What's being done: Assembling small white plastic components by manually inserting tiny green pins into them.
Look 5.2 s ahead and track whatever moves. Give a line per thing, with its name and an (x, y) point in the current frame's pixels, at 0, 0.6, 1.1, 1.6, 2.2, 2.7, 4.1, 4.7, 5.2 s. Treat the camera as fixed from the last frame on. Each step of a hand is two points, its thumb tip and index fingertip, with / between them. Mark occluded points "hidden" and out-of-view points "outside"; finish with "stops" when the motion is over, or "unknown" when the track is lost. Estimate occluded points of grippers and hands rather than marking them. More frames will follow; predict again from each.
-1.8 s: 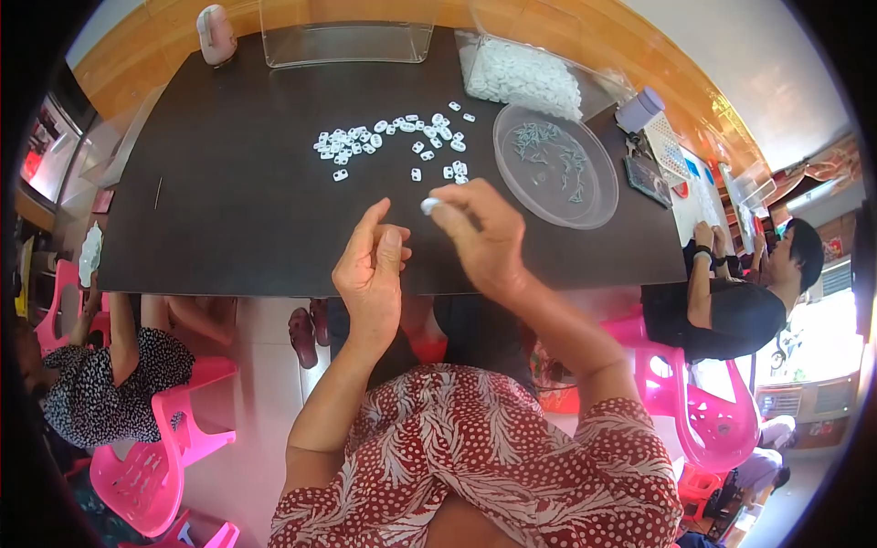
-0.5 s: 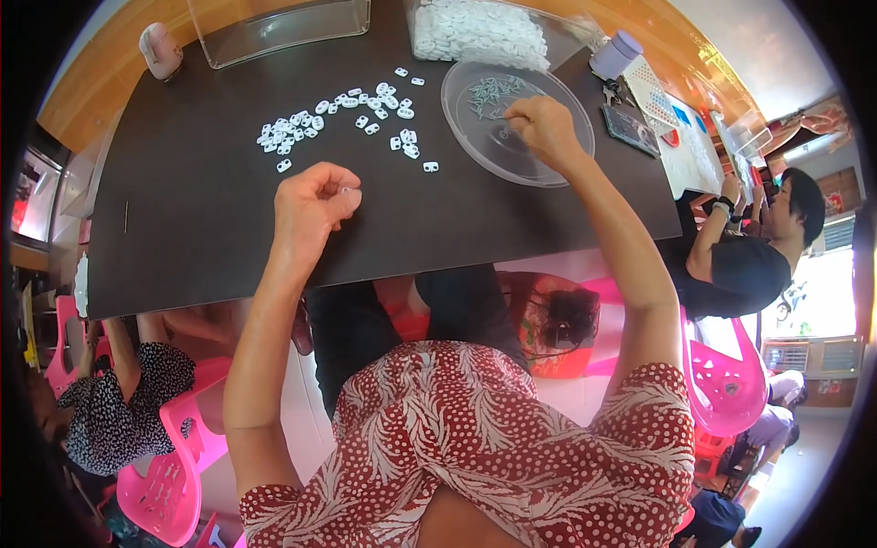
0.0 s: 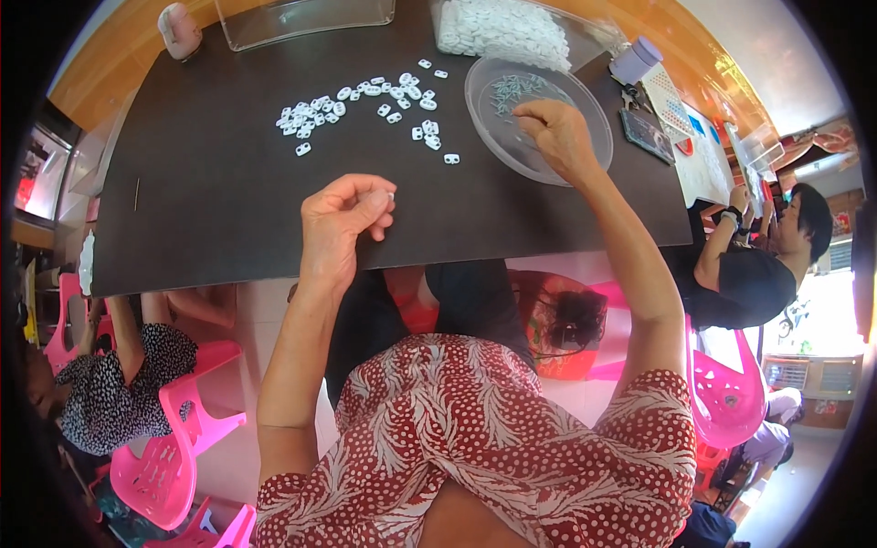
white plastic insert: (389, 196) (385, 205) hidden hidden (390, 209) (386, 198) (371, 223) (370, 229) (367, 238)
right hand: (524, 121)/(516, 112) (545, 136)/(541, 131) (524, 128)/(520, 121) (510, 130)/(517, 128) (523, 121)/(530, 123) (499, 139)/(497, 142) (398, 236)/(396, 229) (398, 230)/(395, 227) (391, 238)/(388, 234)

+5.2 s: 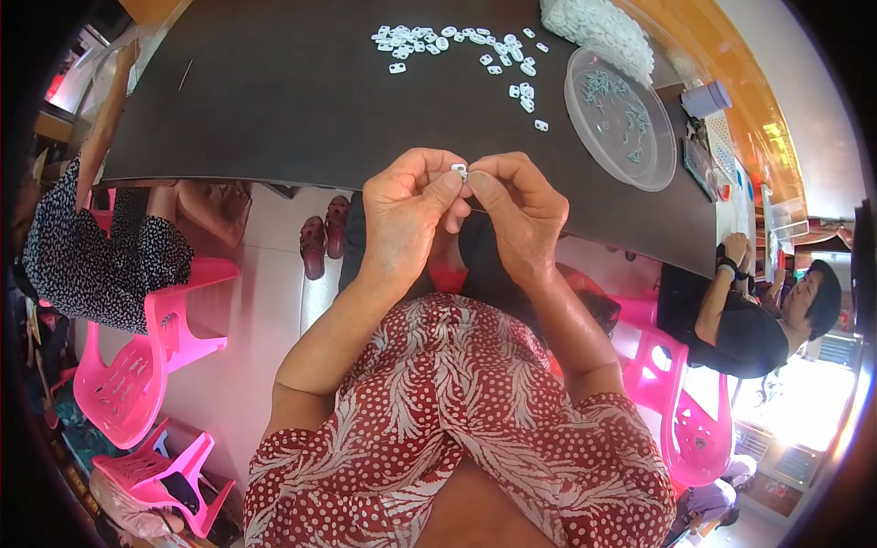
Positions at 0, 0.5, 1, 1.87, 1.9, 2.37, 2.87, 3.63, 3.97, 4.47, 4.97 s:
white plastic insert: (459, 170) (454, 175) (449, 170) (447, 160) (448, 161) (442, 125) (445, 128) stops
tiny green pin: (466, 177) hidden hidden hidden hidden (456, 127) stops
left hand: (459, 172)/(464, 165) (455, 181)/(459, 177) (450, 176)/(457, 170) (449, 163)/(457, 158) (448, 164)/(456, 158) (442, 129)/(447, 123) stops
right hand: (480, 179)/(478, 174) (471, 182)/(469, 184) (463, 177)/(466, 177) (465, 165)/(466, 169) (464, 166)/(466, 169) (533, 81)/(537, 74) (528, 76)/(534, 71) (538, 71)/(532, 67) (562, 47)/(555, 46) (557, 59)/(555, 61) (558, 63)/(553, 56)

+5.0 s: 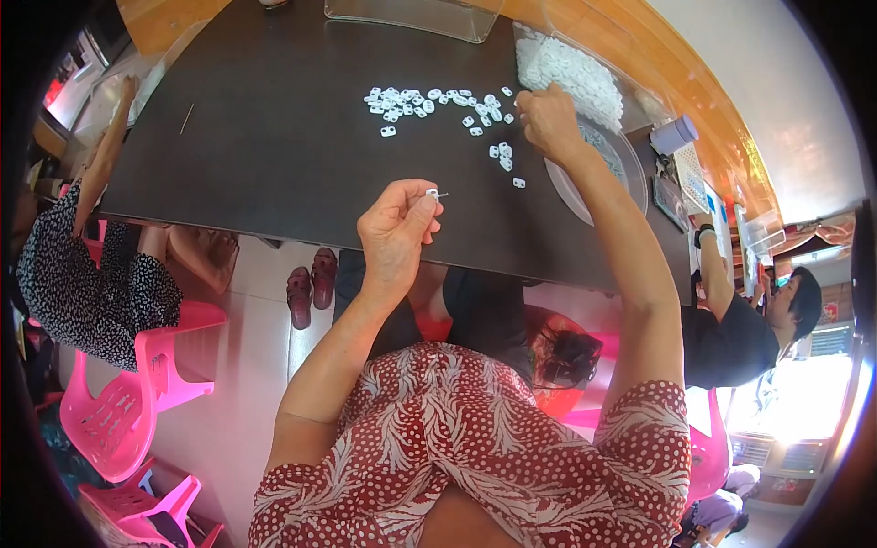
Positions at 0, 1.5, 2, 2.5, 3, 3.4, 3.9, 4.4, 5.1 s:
white plastic insert: (432, 193) (432, 217) (431, 225) (428, 225) (424, 228) (424, 229) (414, 227) (416, 227) (440, 229)
tiny green pin: (443, 195) (443, 216) (440, 224) (438, 226) (433, 225) (430, 225) (425, 224) (425, 226) hidden
white oval plastic shell: hidden (455, 222) (447, 226) (450, 224) (441, 224) (437, 224) (436, 217) (432, 219) (451, 225)
left hand: (432, 196)/(435, 187) (430, 219)/(434, 213) (428, 226)/(433, 219) (426, 228)/(430, 218) (422, 230)/(425, 220) (422, 231)/(427, 222) (416, 233)/(419, 215) (418, 233)/(420, 216) (446, 234)/(446, 208)
right hand: (530, 119)/(525, 112) (466, 227)/(461, 218) (457, 226)/(452, 214) (461, 222)/(456, 208) (453, 222)/(446, 214) (447, 227)/(440, 217) (449, 220)/(444, 204) (443, 222)/(440, 208) (463, 230)/(462, 220)

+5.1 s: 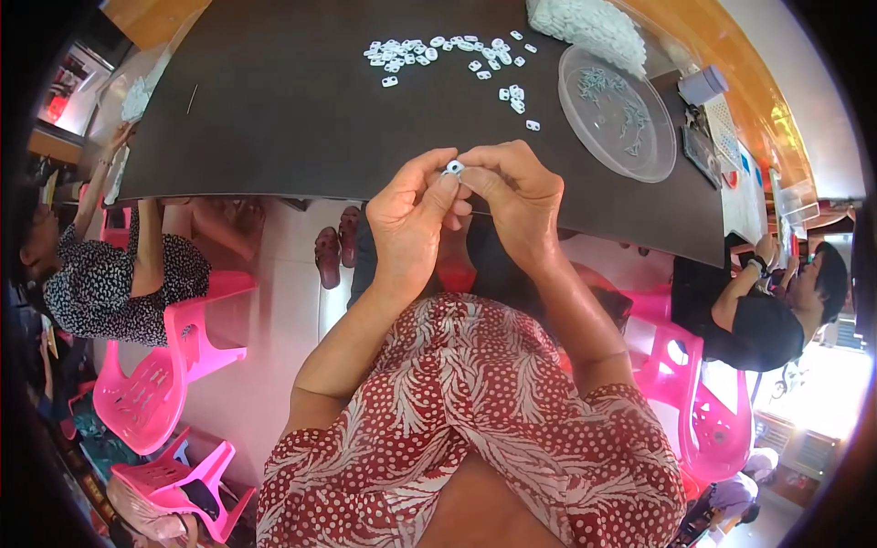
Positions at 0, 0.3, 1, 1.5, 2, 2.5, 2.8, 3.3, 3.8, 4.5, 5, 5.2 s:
white plastic insert: (447, 173) (459, 173) (472, 173) (460, 173) (455, 174) (451, 176) hidden hidden hidden hidden hidden hidden
white oval plastic shell: (455, 167) (466, 172) (477, 174) (465, 176) (460, 177) (455, 178) (447, 174) (561, 130) (666, 99) hidden hidden hidden
white plastic insert: (503, 95) (503, 95) (503, 95) (503, 95) (503, 95) (503, 95) (503, 95) (503, 95) (503, 95) (503, 95) (491, 102) (485, 105)
left hand: (452, 178)/(453, 151) (465, 181)/(465, 153) (463, 173)/(468, 154) (451, 178)/(456, 162) (443, 179)/(449, 165) (440, 175)/(446, 171) (434, 166)/(437, 167) (457, 154)/(459, 137) (449, 149)/(451, 141) (492, 102)/(498, 88) (484, 89)/(480, 91) (480, 100)/(477, 106)
right hand: (472, 174)/(469, 163) (482, 180)/(476, 167) (475, 196)/(485, 162) (465, 194)/(473, 165) (455, 195)/(465, 164) (451, 193)/(462, 164) (447, 183)/(458, 158) (561, 139)/(573, 124) (671, 101)/(672, 93) (615, 52)/(612, 44) (621, 118)/(618, 112) (607, 113)/(607, 110)

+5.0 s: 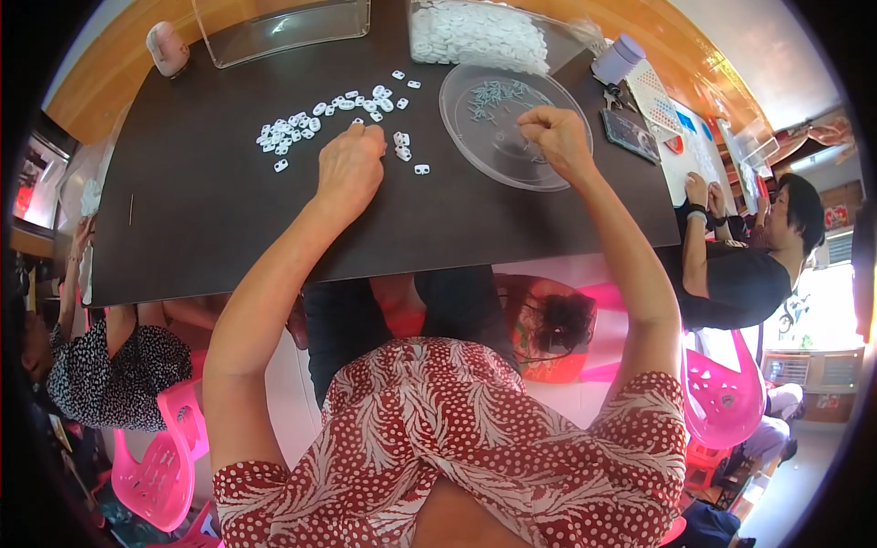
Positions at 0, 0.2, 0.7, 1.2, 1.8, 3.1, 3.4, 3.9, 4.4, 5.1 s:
white plastic insert: (375, 159) (370, 165) (356, 208) (342, 223) (304, 246) (297, 247) (300, 242) (298, 212) (301, 215) (288, 215)
tiny green pin: hidden hidden hidden hidden (331, 235) (322, 237) (320, 225) (318, 205) (321, 208) (307, 205)
white oval plastic shell: (319, 108) (319, 108) (319, 108) (319, 108) (319, 108) (319, 108) (319, 108) (319, 108) (321, 132) (324, 172)
left hand: (373, 144)/(371, 147) (367, 159)/(367, 165) (352, 195)/(361, 198) (345, 216)/(354, 208) (313, 237)/(320, 229) (307, 241)/(310, 231) (311, 241)/(314, 228) (305, 212)/(311, 203) (307, 214)/(311, 202) (295, 212)/(301, 205)
right hand: (524, 126)/(521, 121) (509, 126)/(510, 122) (507, 120)/(510, 122) (401, 194)/(402, 184) (342, 237)/(341, 217) (333, 240)/(330, 234) (330, 237)/(330, 238) (363, 155)/(358, 144) (329, 119)/(340, 112) (326, 169)/(324, 162)

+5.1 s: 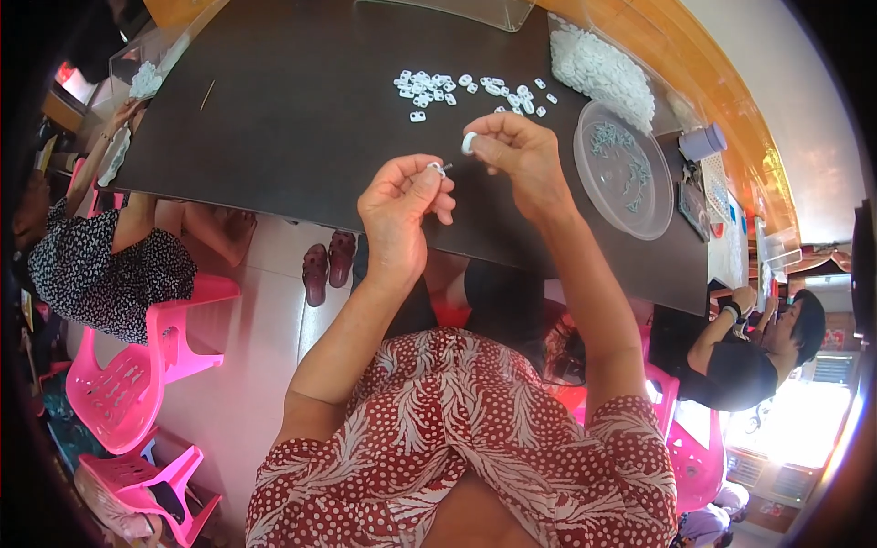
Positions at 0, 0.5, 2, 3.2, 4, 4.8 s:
white plastic insert: (436, 169) (423, 171) (434, 192) (434, 197) (438, 197) (435, 204)
tiny green pin: (447, 167) (437, 168) (445, 186) hidden hidden hidden
white oval plastic shell: (469, 142) (457, 177) (458, 181) (441, 192) (443, 198) (440, 205)
left hand: (433, 168)/(438, 164) (420, 169)/(425, 166) (434, 196)/(435, 178) (438, 203)/(438, 180) (428, 198)/(435, 184) (424, 210)/(433, 198)
right hand: (474, 141)/(470, 132) (460, 182)/(459, 167) (470, 181)/(468, 172) (456, 195)/(453, 188) (448, 215)/(450, 192) (448, 212)/(446, 194)

